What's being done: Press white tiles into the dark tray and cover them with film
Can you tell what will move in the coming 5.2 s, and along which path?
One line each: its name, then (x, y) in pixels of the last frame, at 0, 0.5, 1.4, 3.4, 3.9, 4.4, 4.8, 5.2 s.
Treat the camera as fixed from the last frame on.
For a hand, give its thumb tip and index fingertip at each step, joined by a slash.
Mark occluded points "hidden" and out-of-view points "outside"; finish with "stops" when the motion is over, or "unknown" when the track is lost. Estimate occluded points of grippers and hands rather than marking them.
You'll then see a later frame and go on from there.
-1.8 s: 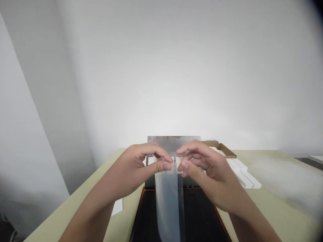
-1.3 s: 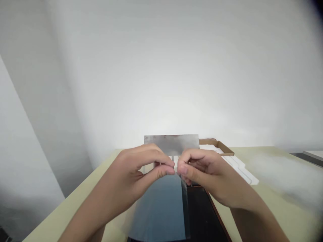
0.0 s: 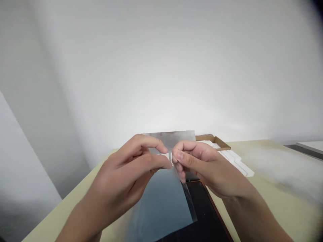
clear plastic backing sheet: (163, 200) (167, 201) (181, 193) hidden hidden (223, 177) (187, 194) (173, 177)
frosted film strip: hidden hidden (165, 165) outside (140, 234) (141, 227) stops
left hand: (147, 158)/(168, 169) (148, 158)/(161, 169) (136, 167)/(157, 180) (139, 233)/(143, 213) (138, 229)/(142, 209) (142, 209)/(149, 184) (180, 153)/(181, 156) (169, 161)/(173, 162)
right hand: (174, 153)/(179, 167) (173, 165)/(172, 174) (191, 139)/(195, 156) unknown

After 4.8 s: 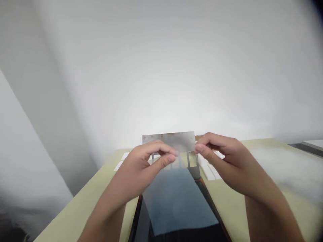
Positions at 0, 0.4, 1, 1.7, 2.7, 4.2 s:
clear plastic backing sheet: (179, 192) (168, 177) (170, 179) (171, 185) (174, 187) (175, 198)
left hand: (175, 155)/(176, 158) (165, 162)/(169, 163) (165, 162)/(170, 165) (165, 164)/(170, 164) (160, 168)/(174, 174) (158, 171)/(178, 168)
right hand: (197, 147)/(198, 157) (174, 157)/(176, 164) (173, 157)/(176, 167) (173, 165)/(177, 168) (174, 169)/(180, 172) (172, 168)/(178, 175)

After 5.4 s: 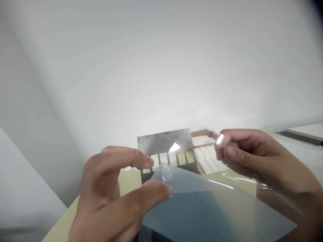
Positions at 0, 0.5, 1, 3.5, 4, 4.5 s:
clear plastic backing sheet: (227, 202) (228, 180) (233, 154) hidden (232, 167) (228, 178)
frosted film strip: hidden (186, 199) outside (161, 225) (161, 224) (157, 216)
left hand: (156, 177)/(161, 187) (156, 197)/(165, 212) (162, 207)/(159, 222) (151, 218)/(153, 203) (151, 218)/(157, 203) (154, 192)/(159, 171)
right hand: (217, 150)/(221, 160) (222, 133)/(227, 148) (237, 122)/(238, 128) unknown

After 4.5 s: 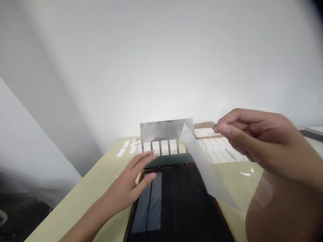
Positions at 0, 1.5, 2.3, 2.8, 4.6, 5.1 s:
clear plastic backing sheet: (222, 167) (169, 160) (170, 172) (171, 174) (187, 183) (209, 175)
left hand: (151, 172)/(157, 155) (164, 140)/(168, 146) (166, 145)/(175, 140) (156, 148)/(170, 149) unknown
right hand: (221, 126)/(221, 137) (173, 140)/(174, 146) (172, 140)/(175, 148) (167, 144)/(172, 150) (189, 136)/(196, 151) (217, 119)/(222, 135)

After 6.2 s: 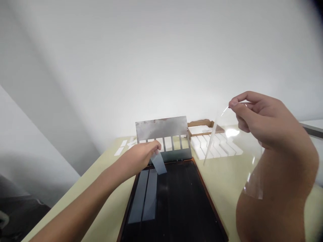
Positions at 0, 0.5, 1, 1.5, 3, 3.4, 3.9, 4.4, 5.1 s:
clear plastic backing sheet: (235, 148) (224, 148) (212, 157) (216, 157) (155, 153) (156, 157) (162, 163) (164, 161) (177, 168)
frosted film strip: (158, 161) (167, 198) (162, 196) stops
frosted film strip: (211, 138) (200, 139) (186, 145) (190, 145) (144, 153) (143, 159) (150, 168) (153, 158) (153, 177)
left hand: (154, 149)/(158, 154) (171, 240)/(180, 215) (161, 195)/(165, 185) (159, 192)/(164, 182) (149, 136)/(153, 139) (151, 138)/(153, 140) (152, 141)/(157, 136) (147, 143)/(153, 146) (132, 148)/(145, 162)
right hand: (229, 104)/(230, 112) (221, 107)/(223, 113) (208, 111)/(211, 121) (208, 111)/(211, 121) (157, 133)/(159, 140) (156, 135)/(158, 143) (157, 135)/(160, 144) (159, 139)/(162, 144) (170, 135)/(173, 145)

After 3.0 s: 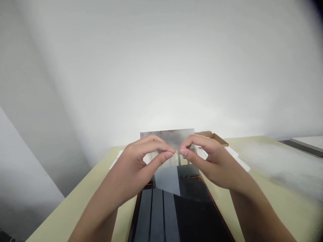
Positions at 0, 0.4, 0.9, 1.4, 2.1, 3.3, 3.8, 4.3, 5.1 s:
clear plastic backing sheet: (179, 176) (182, 182) (193, 191) (199, 190) (225, 204) (223, 192) (283, 163) (303, 173) (305, 168)
frosted film strip: (167, 175) (167, 183) (179, 197) (186, 186) (197, 217) (182, 190) (171, 188) (165, 187) (174, 176)
left hand: (171, 154)/(176, 158) (174, 157)/(177, 160) (176, 161)/(184, 155) (173, 164)/(187, 170) (157, 171)/(179, 192) (128, 203)/outside unknown
right hand: (182, 151)/(183, 160) (180, 153)/(182, 162) (183, 153)/(185, 164) (190, 160)/(192, 166) (210, 158)/(213, 170) (209, 133)/(210, 141) (286, 158)/(287, 158) (308, 168)/(315, 166) (281, 171)/(285, 166)

